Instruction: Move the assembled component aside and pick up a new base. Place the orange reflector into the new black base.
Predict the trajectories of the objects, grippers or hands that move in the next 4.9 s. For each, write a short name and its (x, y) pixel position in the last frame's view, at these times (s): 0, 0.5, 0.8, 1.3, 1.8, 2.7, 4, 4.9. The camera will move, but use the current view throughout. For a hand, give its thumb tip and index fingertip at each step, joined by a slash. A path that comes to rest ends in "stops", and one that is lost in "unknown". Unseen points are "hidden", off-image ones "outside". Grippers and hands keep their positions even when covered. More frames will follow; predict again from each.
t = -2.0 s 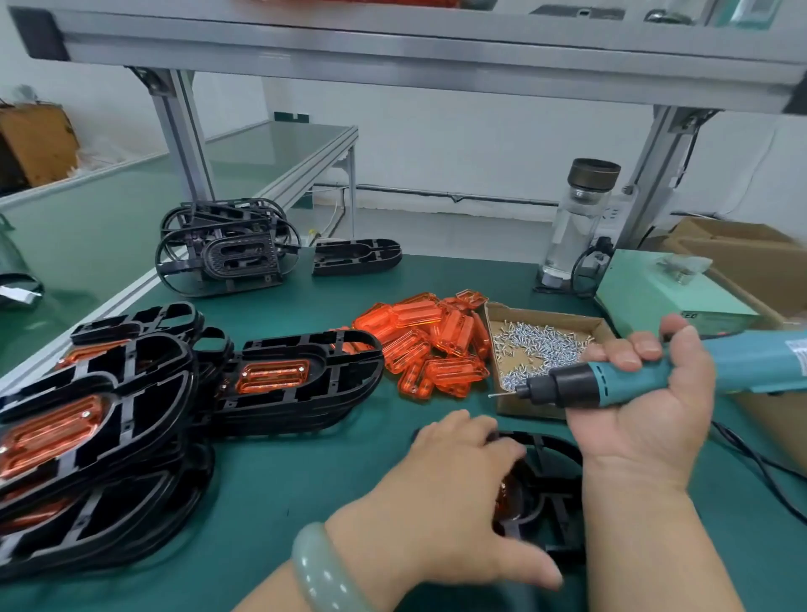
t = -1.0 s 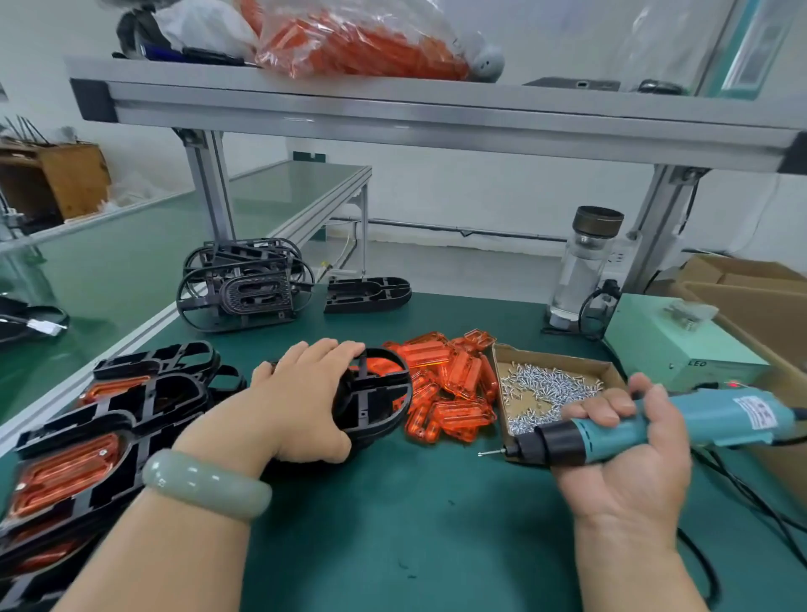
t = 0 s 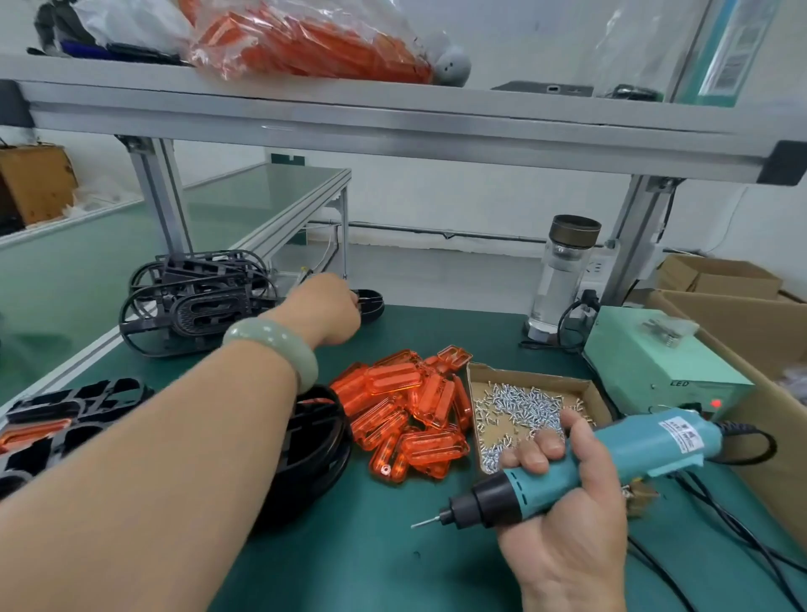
teal electric screwdriver: (586, 469) (567, 452) (566, 449) (566, 465) (636, 468) hidden (674, 486) (665, 480)
black oval plastic base: (359, 304) (345, 299) (342, 315) (395, 286) (448, 418) hidden (415, 604) (415, 604)
orange reflector: hidden hidden hidden hidden hidden hidden (426, 485) (432, 534)
left hand: (346, 304)/(348, 303) (326, 343)/(332, 305) (331, 350)/(332, 322) (389, 296)/(393, 292) (428, 448)/(456, 431) unknown
right hand: (574, 418)/(569, 412) (562, 422)/(549, 410) (551, 410)/(537, 405) (562, 414)/(554, 410) (606, 410)/(612, 430) unknown

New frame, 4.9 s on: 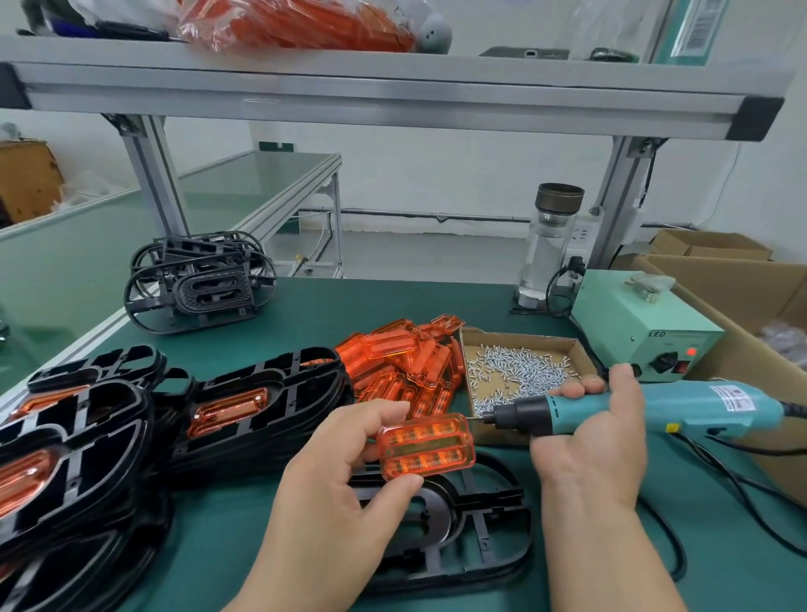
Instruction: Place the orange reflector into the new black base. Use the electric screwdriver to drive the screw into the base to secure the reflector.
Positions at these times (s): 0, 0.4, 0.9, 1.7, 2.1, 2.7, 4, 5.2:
teal electric screwdriver: (637, 410) (633, 409) (629, 408) (626, 410) (653, 411) (649, 407) (607, 410) (585, 405)
orange reflector: (426, 447) (407, 469) (394, 510) (398, 511) (406, 514) stops
left hand: (419, 482)/(422, 403) (398, 492)/(417, 461) (395, 505)/(424, 483) (386, 493)/(427, 478) (454, 383)/(484, 362) (493, 379)/(495, 384) (419, 431)/(429, 419) (414, 427)/(427, 443)
right hand: (611, 357)/(613, 383) (606, 357)/(606, 381) (602, 356)/(603, 379) (599, 357)/(600, 376) (619, 359)/(621, 379) (612, 360)/(620, 378) (597, 357)/(597, 372) (571, 355)/(571, 368)

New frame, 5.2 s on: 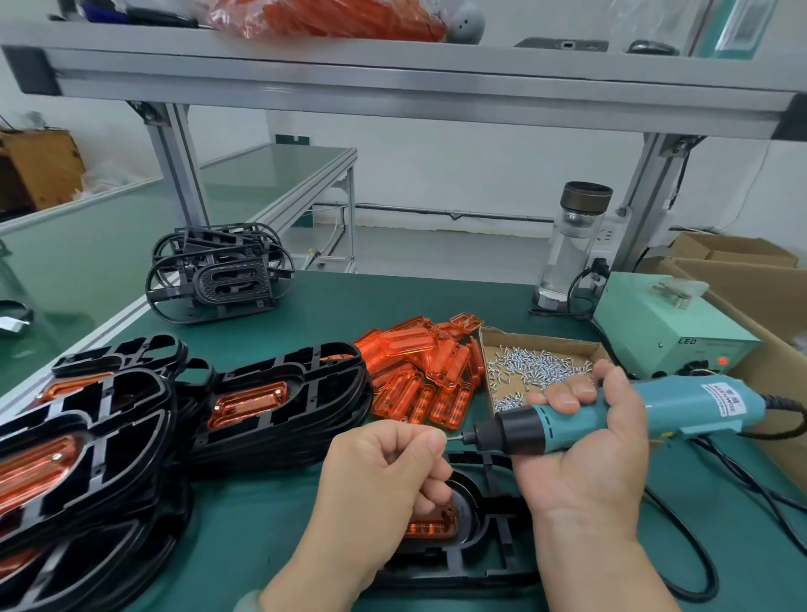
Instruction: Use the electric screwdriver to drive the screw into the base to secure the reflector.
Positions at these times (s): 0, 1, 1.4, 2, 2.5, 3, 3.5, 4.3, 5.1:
teal electric screwdriver: (618, 414) (610, 420) (638, 404) (618, 381) (608, 369) (594, 363) (636, 400) (631, 416) (639, 391)
small silver screw: (445, 439) (446, 440) (455, 466) (459, 502) (452, 507) (451, 504) (457, 461) (453, 435) (459, 480)
left hand: (438, 430)/(452, 446) (436, 442)/(452, 430) (425, 475)/(440, 479) (432, 495)/(444, 485) (432, 493)/(444, 481) (430, 496)/(443, 491) (451, 467)/(457, 471) (444, 442)/(457, 427) (436, 500)/(442, 495)
right hand: (604, 361)/(604, 375) (602, 368)/(601, 377) (601, 354)/(604, 370) (557, 355)/(568, 359) (536, 362)/(542, 357) (513, 367)/(519, 358) (603, 359)/(607, 357) (618, 364)/(620, 373) (592, 351)/(599, 360)

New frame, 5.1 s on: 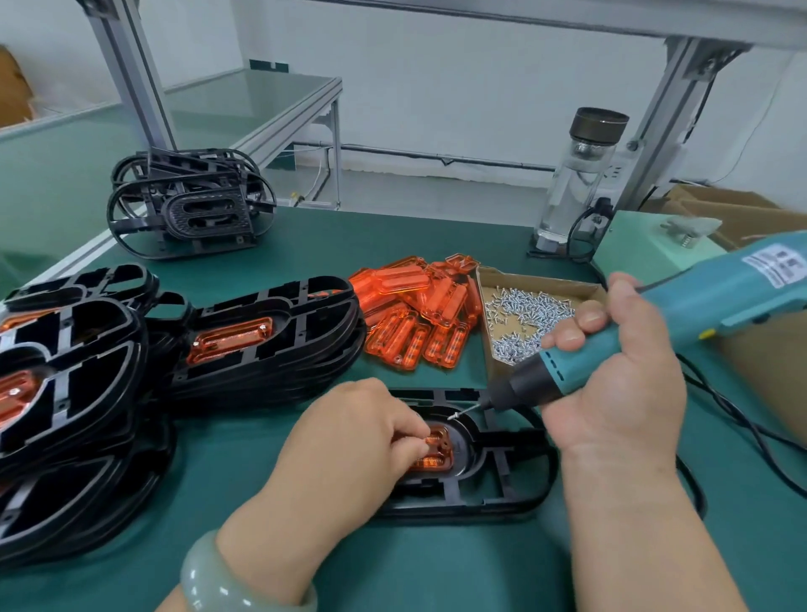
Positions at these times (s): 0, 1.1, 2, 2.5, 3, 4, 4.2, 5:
teal electric screwdriver: (656, 322) (595, 277) (554, 267) (590, 282) (623, 329) (700, 339) (688, 339) (673, 342)
small silver screw: (454, 416) (445, 444) (445, 447) (445, 448) (445, 448) hidden hidden hidden
left hand: (433, 434)/(439, 430) (433, 427)/(442, 418) (431, 426)/(440, 415) (431, 428)/(440, 419) (430, 432)/(443, 426) (517, 350)/(530, 341) (523, 341)/(525, 345) (533, 294)/(539, 299)
right hand: (608, 281)/(615, 290) (503, 295)/(504, 273) (459, 302)/(467, 280) (483, 305)/(499, 280) (594, 290)/(594, 287) (659, 291)/(678, 298) (654, 291)/(671, 300) (641, 292)/(654, 303)

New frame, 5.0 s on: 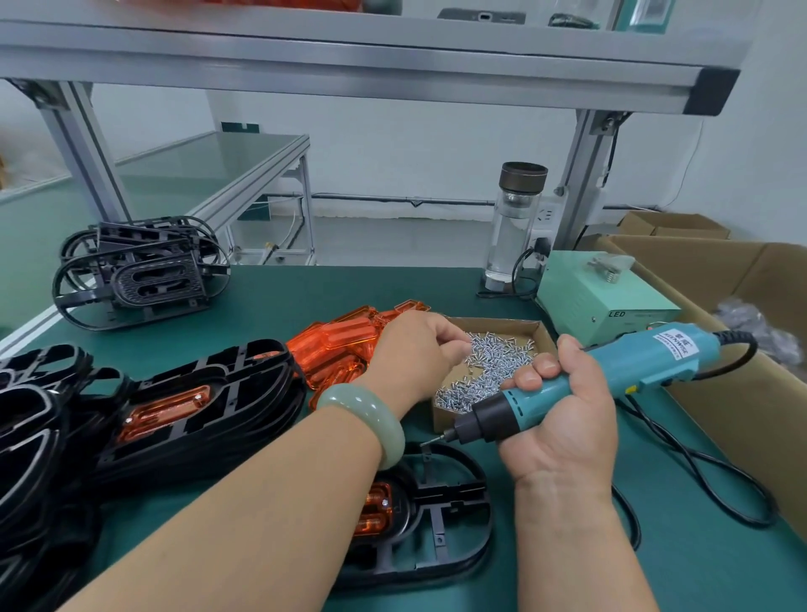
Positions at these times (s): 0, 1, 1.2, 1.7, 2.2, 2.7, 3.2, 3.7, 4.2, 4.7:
teal electric screwdriver: (586, 381) (544, 400) (539, 400) (542, 397) (544, 397) (543, 397) (540, 397) (537, 399) (538, 403) (562, 397)
small silver screw: (469, 338) (381, 417) (354, 442) (361, 446) (359, 448) (359, 446) (364, 444) (362, 443) (354, 439) (385, 429)
left hand: (468, 340)/(471, 346) (353, 447)/(374, 441) (354, 450)/(375, 440) (356, 453)/(377, 446) (354, 457)/(375, 436) (352, 451)/(365, 435) (355, 446)/(366, 434) (358, 447)/(363, 429) (366, 448)/(360, 413) (347, 472)/(359, 437)
right hand: (555, 335)/(565, 345) (538, 343)/(541, 357) (530, 343)/(532, 359) (526, 341)/(529, 355) (523, 343)/(528, 351) (521, 344)/(529, 351) (523, 344)/(526, 351) (521, 343)/(523, 356) (528, 345)/(531, 358) (543, 341)/(546, 359)

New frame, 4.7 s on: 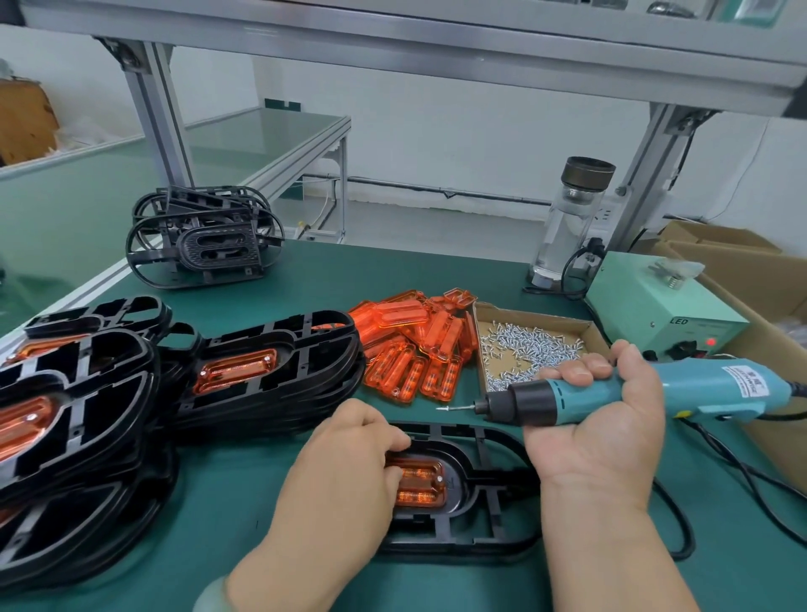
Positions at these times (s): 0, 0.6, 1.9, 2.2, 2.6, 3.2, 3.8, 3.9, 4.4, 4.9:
teal electric screwdriver: (633, 396) (627, 378) (578, 344) (565, 339) (508, 312) (500, 312) (475, 315) (482, 316) (547, 333) (647, 345)
black oval plastic base: (422, 490) (453, 498) (455, 506) (455, 506) (455, 506) (455, 506) (455, 506) (455, 506) (455, 506) (463, 506)
orange reflector: (414, 483) (448, 490) (454, 498) stops
small silver screw: (439, 480) (483, 488) hidden hidden hidden hidden hidden hidden hidden (495, 496)
small silver screw: (444, 409) (440, 441) (423, 483) (423, 485) (422, 485) (420, 485) (421, 488) (421, 489) (424, 483) (425, 483)
left hand: (404, 446)/(416, 414) (429, 496)/(429, 435) (441, 502)/(436, 448) (440, 503)/(436, 448) (444, 502)/(440, 467) (445, 505)/(435, 462) (445, 507)/(420, 484) (444, 504)/(417, 473) (443, 499)/(438, 445) (445, 501)/(442, 447)
right hand: (616, 339)/(620, 357) (586, 331)/(599, 343) (498, 342)/(503, 327) (476, 347)/(484, 328) (422, 361)/(416, 326) (424, 355)/(425, 335) (396, 355)/(405, 332) (401, 356)/(413, 340) (462, 345)/(469, 327) (585, 313)/(589, 306)

